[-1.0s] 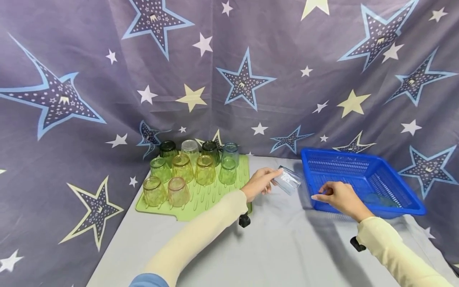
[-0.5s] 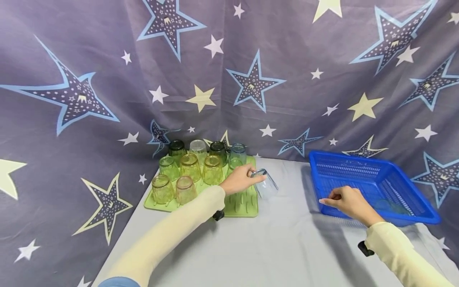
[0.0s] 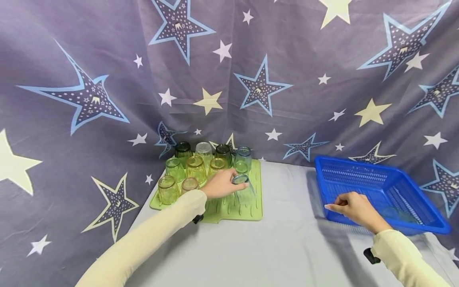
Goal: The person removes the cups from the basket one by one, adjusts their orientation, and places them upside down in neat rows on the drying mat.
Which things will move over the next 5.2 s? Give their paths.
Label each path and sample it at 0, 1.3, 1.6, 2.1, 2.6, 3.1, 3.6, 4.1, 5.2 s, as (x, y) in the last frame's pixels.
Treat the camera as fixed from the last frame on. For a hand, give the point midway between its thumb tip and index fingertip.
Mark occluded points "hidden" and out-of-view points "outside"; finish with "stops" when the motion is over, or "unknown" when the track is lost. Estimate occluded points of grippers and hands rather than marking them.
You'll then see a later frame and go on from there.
clear blue cup: (244, 189) (213, 190) stops
left hand: (237, 182) (210, 182) (210, 182) (210, 183) (231, 179) (268, 194) (306, 207) (326, 208) (326, 208)
right hand: (322, 208) (322, 208) (322, 208) (323, 208) (325, 204) (328, 199) (332, 196) (335, 196) unknown

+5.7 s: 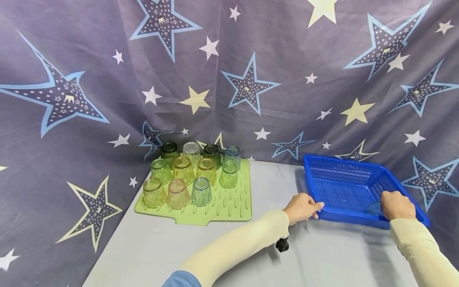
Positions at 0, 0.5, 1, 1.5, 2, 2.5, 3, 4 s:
clear pale green cup: hidden (380, 206) (369, 202) (358, 196) (339, 190) (327, 185) (316, 191) (235, 194)
left hand: (314, 207) (313, 207) (313, 207) (313, 206) (312, 205) (304, 194) (300, 187) (233, 183)

